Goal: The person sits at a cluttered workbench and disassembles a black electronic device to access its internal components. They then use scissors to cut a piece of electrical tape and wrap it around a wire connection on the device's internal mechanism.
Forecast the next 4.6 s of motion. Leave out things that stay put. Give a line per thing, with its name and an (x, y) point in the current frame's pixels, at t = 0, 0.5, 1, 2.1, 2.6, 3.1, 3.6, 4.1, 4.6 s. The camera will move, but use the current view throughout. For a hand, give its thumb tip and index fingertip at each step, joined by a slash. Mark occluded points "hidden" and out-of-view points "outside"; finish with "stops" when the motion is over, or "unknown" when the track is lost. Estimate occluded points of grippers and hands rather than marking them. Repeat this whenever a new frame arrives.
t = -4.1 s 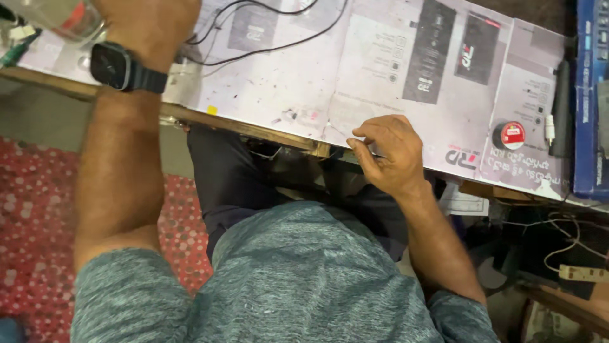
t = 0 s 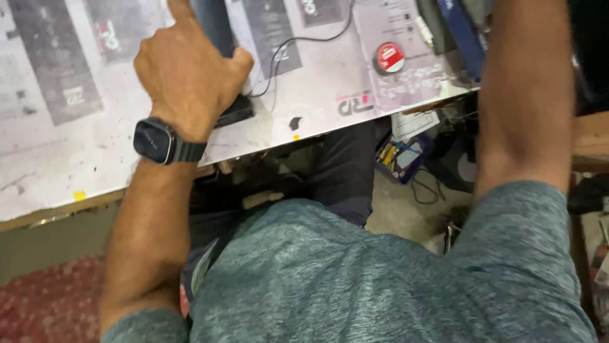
black speaker front panel with metal driver: (207, 48) (225, 68) (227, 77) (229, 74) (227, 68) (227, 64) (211, 55) (202, 55) (207, 57)
black speaker housing: (223, 43) (250, 60) (248, 67) (254, 63) (264, 62) (276, 55) (279, 48) (290, 41) (292, 44)
left hand: (241, 52)/outside (197, 43)/(195, 53) (227, 56)/(218, 76) (223, 57)/(211, 29) (209, 54)/(203, 29) (205, 58)/(209, 33) (187, 52)/(206, 35) (176, 50)/(194, 42) (183, 56)/(196, 44)

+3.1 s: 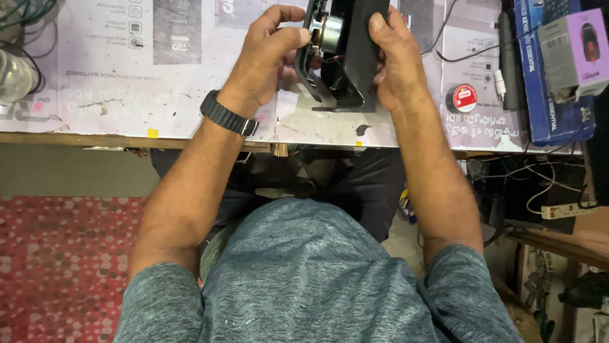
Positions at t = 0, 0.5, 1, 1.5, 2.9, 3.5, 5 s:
black speaker front panel with metal driver: (316, 48) (306, 35) (297, 33) (297, 36) (306, 56) (311, 60) (301, 40)
black speaker housing: (360, 52) (361, 47) (374, 43) (372, 46) (370, 45) (378, 40) (402, 45)
left hand: (301, 36)/(306, 14) (288, 25)/(305, 15) (276, 22)/(291, 18) (277, 28)/(291, 21) (291, 52)/(280, 12) (307, 70)/(318, 31) (372, 69)/(364, 60)
right hand: (376, 18)/(366, 5) (386, 17)/(369, 7) (394, 10)/outside (379, 10)/outside (385, 68)/(395, 72) (403, 71)/(404, 74) (401, 100)/(409, 80)

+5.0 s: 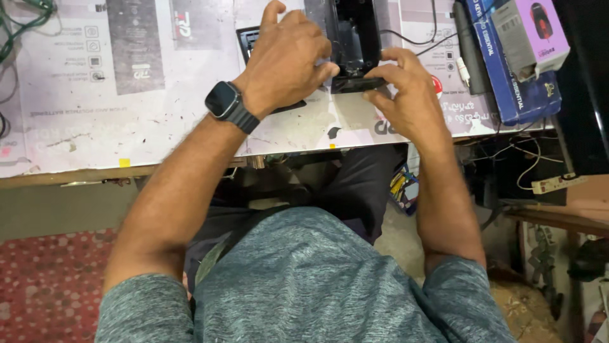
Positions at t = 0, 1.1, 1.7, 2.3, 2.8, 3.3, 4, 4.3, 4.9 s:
black speaker front panel with metal driver: (257, 48) (286, 87) (276, 79) (264, 67) (265, 69) (257, 55) stops
black speaker housing: (354, 40) (340, 33) (359, 32) (365, 35) (361, 43) (355, 25) stops
roll of black electrical tape with red label: (435, 87) (435, 87) (435, 87) (435, 87) (435, 87) (429, 77) (346, 93) (319, 96) (288, 107)
left hand: (332, 66)/(323, 59) (307, 54)/(300, 56) (290, 40)/(291, 43) (261, 83)/(271, 44) (262, 89)/(270, 43) (260, 86)/(251, 64) (327, 95)/(332, 87) (312, 99)/(318, 83) (266, 103)/(281, 103)
right hand: (366, 93)/(370, 73) (343, 86)/(351, 80) (358, 80)/(369, 75) (365, 82)/(376, 72) (358, 82)/(373, 62) (415, 87)/(427, 65) (342, 106)/(359, 59) (329, 109)/(328, 74) (316, 107)/(303, 97)

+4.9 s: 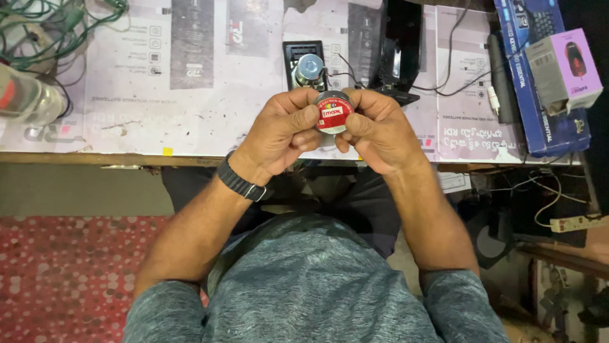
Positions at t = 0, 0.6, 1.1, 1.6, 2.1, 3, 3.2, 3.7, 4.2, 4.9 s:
roll of black electrical tape with red label: (332, 112) (315, 108) (306, 105) (304, 101) (304, 100) (290, 98) (285, 96) (278, 99) (268, 83) (302, 102)
left hand: (310, 107)/(321, 110) (293, 106)/(306, 106) (285, 97)/(299, 101) (282, 93)/(297, 96) (286, 95)/(299, 91) (287, 85)/(293, 100) (298, 98)/(293, 104) (274, 97)/(282, 100) (263, 73)/(267, 65) (288, 97)/(301, 74)
right hand: (354, 117)/(341, 108) (342, 111)/(327, 103) (333, 107)/(318, 103) (329, 103)/(316, 100) (326, 96)/(315, 86) (304, 83)/(294, 67) (302, 89)/(296, 73) (303, 77)/(299, 83) (322, 13)/outside (301, 102)/(305, 79)

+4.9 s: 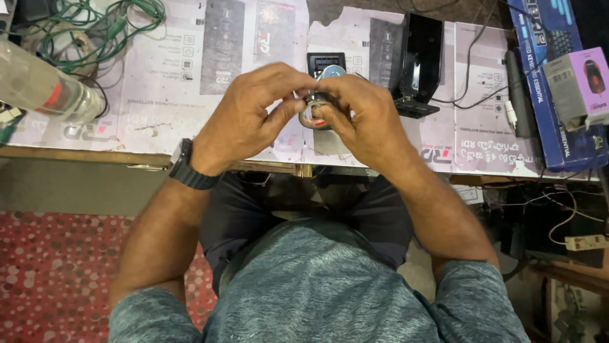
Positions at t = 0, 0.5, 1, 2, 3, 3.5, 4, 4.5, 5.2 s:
roll of black electrical tape with red label: (318, 111) (327, 109) (331, 109) (336, 113) (437, 86) (380, 112) (363, 122) (336, 120) (332, 117)
clear plastic tape wrapper: hidden (318, 98) (315, 99) (315, 103) (249, 98) hidden hidden hidden hidden
left hand: (303, 104)/(317, 82) (312, 97)/(302, 94) (314, 98)/(303, 104) (302, 96)/(291, 101) (241, 87)/(252, 88) outside outside (322, 119)/(323, 100) (323, 115)/(316, 104)
right hand: (314, 109)/(319, 87) (319, 102)/(323, 80) (322, 140)/(324, 83) (358, 123)/(341, 116) (451, 79)/(438, 89) (395, 102)/(376, 111) (377, 125)/(357, 122) (340, 140)/(347, 105) (341, 128)/(346, 99)

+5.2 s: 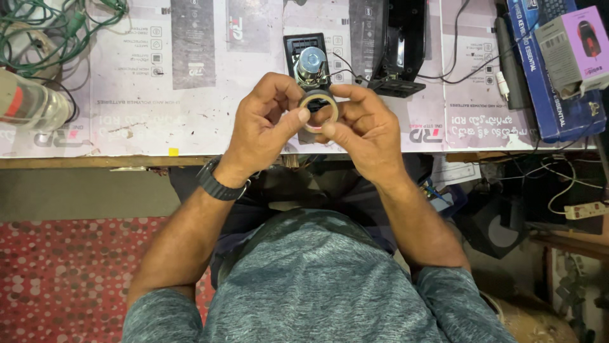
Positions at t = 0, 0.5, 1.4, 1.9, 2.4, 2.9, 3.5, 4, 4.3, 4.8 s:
roll of black electrical tape with red label: (318, 111) (322, 115) (340, 111) (339, 113) (332, 134) (336, 125) (342, 118) (349, 119) (352, 115) (352, 110)
left hand: (307, 111)/(300, 100) (327, 125)/(315, 112) (341, 127)/(332, 121) (346, 130)/(336, 128) (329, 123)/(330, 110) (343, 133)/(328, 128) (347, 130)/(342, 122) (350, 134)/(346, 124) (351, 133)/(348, 123) (351, 127)/(347, 118)
right hand: (330, 122)/(332, 91) (341, 112)/(328, 93) (353, 110)/(341, 99) (351, 108)/(337, 101) (349, 136)/(336, 114) (352, 126)/(341, 112) (353, 122)/(343, 107) (359, 123)/(350, 107) (362, 118)/(353, 100) (365, 117)/(357, 96)

